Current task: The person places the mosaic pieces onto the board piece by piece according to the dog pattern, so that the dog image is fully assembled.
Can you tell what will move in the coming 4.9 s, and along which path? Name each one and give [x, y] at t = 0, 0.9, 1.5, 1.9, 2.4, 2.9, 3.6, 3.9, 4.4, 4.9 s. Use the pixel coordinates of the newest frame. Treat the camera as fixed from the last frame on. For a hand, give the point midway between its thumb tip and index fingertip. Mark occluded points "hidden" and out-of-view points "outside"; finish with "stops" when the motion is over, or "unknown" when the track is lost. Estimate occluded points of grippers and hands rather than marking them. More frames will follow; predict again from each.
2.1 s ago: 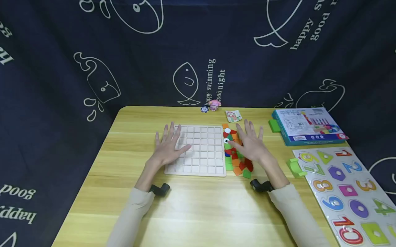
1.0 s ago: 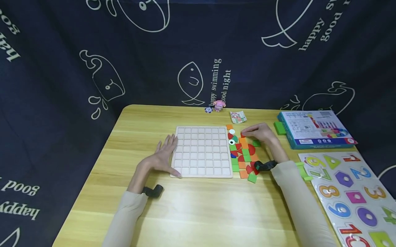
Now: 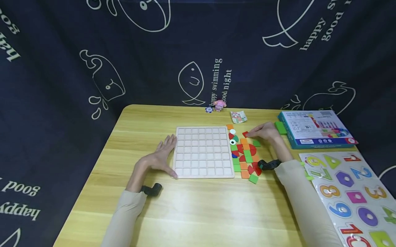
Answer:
red quarter-circle tile: [246, 134] [243, 133] [241, 134] [242, 132] [221, 127] [202, 129] stops
right hand: [253, 134] [246, 134] [243, 135] [244, 133] [222, 127] [204, 131] [205, 130] [223, 129] [248, 140] [251, 137]

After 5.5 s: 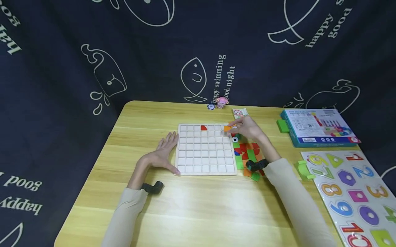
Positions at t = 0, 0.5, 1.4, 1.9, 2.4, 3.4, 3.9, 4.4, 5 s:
orange square tile: [227, 128] [199, 127] stops
red quarter-circle tile: [243, 147] [243, 147] [243, 147] [243, 147] [246, 138] [248, 135] [245, 134] [216, 127] [192, 127]
right hand: [232, 129] [203, 128] [224, 125] [250, 143] [253, 139] [251, 135] [248, 135] [220, 128] [196, 128]

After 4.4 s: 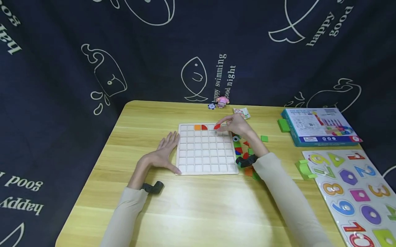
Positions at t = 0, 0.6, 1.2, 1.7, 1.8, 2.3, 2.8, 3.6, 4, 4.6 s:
red quarter-circle tile: [217, 127] [193, 126] stops
red quarter-circle tile: [259, 143] [259, 143] [259, 143] [259, 143] [259, 143] [259, 143] [258, 142] [257, 141] [256, 141] [221, 130]
right hand: [221, 127] [196, 127] [194, 128] [196, 128] [199, 126] [244, 132] [253, 141] [261, 142] [261, 141] [226, 130]

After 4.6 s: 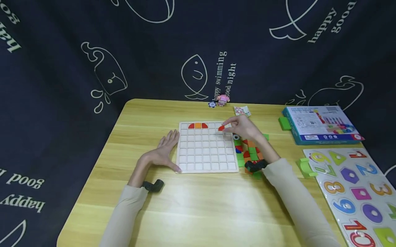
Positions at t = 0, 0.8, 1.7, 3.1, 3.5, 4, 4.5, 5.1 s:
red quarter-circle tile: [222, 128] [184, 132] stops
round white eye tile: hidden hidden hidden [240, 135] [240, 135] [236, 134] [194, 131] [192, 131]
right hand: [226, 129] [188, 131] [219, 129] [243, 135] [243, 136] [237, 135] [197, 131] [194, 132]

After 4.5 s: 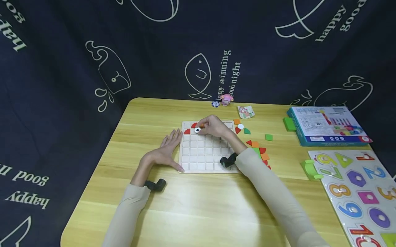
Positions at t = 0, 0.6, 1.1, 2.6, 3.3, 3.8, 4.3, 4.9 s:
green square tile: [269, 137] [269, 137] [269, 137] [266, 133] [191, 141] [188, 137] stops
right hand: [200, 131] [197, 132] [197, 132] [268, 134] [194, 142] [192, 138] [190, 138] [242, 134]

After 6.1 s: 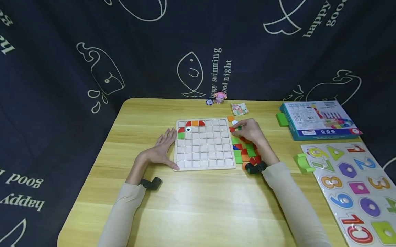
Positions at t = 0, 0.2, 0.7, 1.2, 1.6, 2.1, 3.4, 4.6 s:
red quarter-circle tile: [233, 130] [235, 133] [236, 130] [213, 133] [187, 144] [181, 144] stops
right hand: [236, 131] [239, 133] [240, 131] [217, 134] [192, 145] [184, 143] [183, 142] [209, 131]

